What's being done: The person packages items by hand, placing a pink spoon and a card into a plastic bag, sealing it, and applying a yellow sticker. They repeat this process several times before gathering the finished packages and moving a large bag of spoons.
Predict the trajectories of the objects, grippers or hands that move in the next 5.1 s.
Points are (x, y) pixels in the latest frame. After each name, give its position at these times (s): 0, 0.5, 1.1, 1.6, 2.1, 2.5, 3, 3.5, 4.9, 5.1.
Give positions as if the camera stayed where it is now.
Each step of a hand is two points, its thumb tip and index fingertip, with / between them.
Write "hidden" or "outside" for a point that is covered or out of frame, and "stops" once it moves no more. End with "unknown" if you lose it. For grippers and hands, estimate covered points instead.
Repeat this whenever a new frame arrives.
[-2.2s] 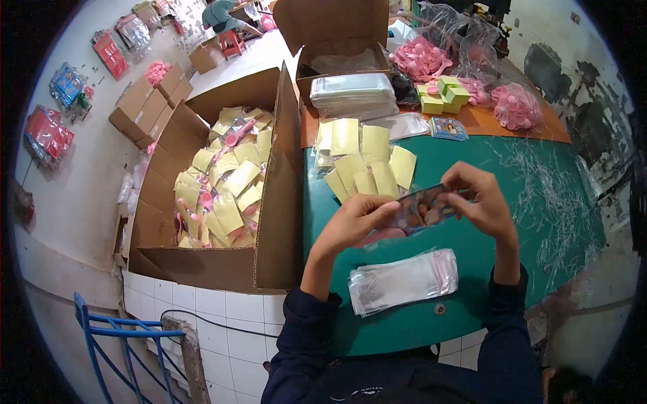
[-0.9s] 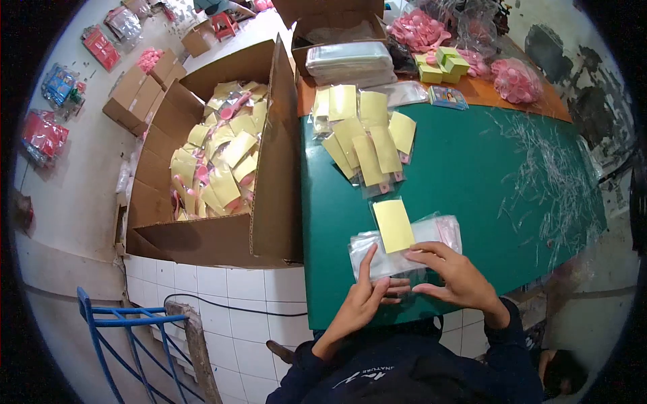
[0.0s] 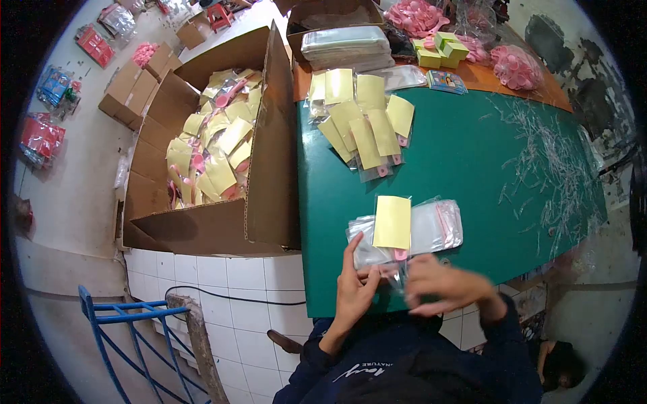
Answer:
clear packet with pink spoon and yellow-backed card: (392, 230) (395, 233) (401, 255) (400, 257) (399, 260) (364, 124) (357, 114) (388, 103) hidden hidden
bunch of yellow-backed packets: (360, 120) (360, 120) (360, 120) (360, 120) (360, 120) (360, 120) (360, 117) (381, 106) hidden hidden
left hand: (377, 267)/(365, 239) (381, 276)/(392, 272) (389, 297)/(385, 290) (389, 289)/(382, 284) (392, 295)/(387, 271) (362, 149)/(334, 116) (325, 94)/(327, 91) (388, 110)/(354, 88) (205, 265)/(195, 249) (196, 278)/(196, 274)
right hand: (423, 310)/(423, 297) (435, 269)/(436, 240) (418, 290)/(422, 281) (418, 272)/(423, 274) (419, 276)/(422, 261) (393, 147)/(412, 110) (353, 124)/(400, 94) (387, 115)/(410, 91) (491, 74)/(490, 69) (509, 60)/(507, 54)

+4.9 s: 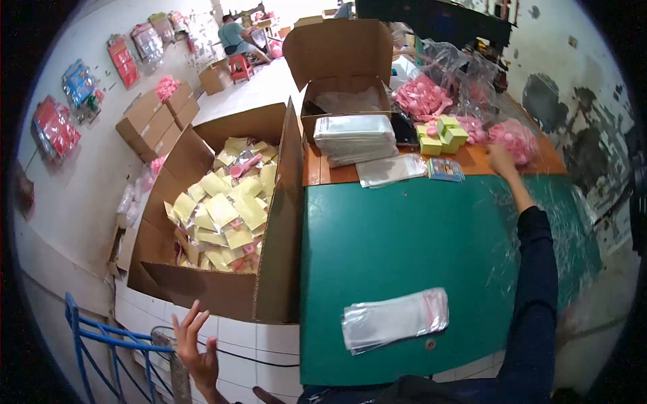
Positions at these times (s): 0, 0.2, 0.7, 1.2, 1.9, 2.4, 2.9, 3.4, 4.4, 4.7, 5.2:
large clear bag of pink spoons: (514, 141) (512, 142) (520, 138) (570, 139) (401, 228) (360, 231) (364, 225) (371, 225) (381, 222) (380, 218) (382, 214)
left hand: (217, 334)/(206, 317) (203, 340)/(201, 335) (200, 341)/(197, 335) (194, 339)/(199, 334) (401, 270)/(380, 186) (347, 266)/(329, 209) (357, 235)/(348, 206) (356, 233)/(333, 204) (371, 216)/(372, 198) (369, 208)/(369, 191) (366, 204)/(367, 192)
right hand: (487, 158)/(487, 153) (505, 139)/(504, 133) (525, 147)/(526, 138) (594, 113)/(599, 118) (419, 215)/(425, 206) (381, 221)/(384, 198) (520, 189)/(516, 186) (399, 206)/(386, 192) (395, 204)/(387, 183) (385, 201)/(385, 183) (398, 177)/(392, 165)

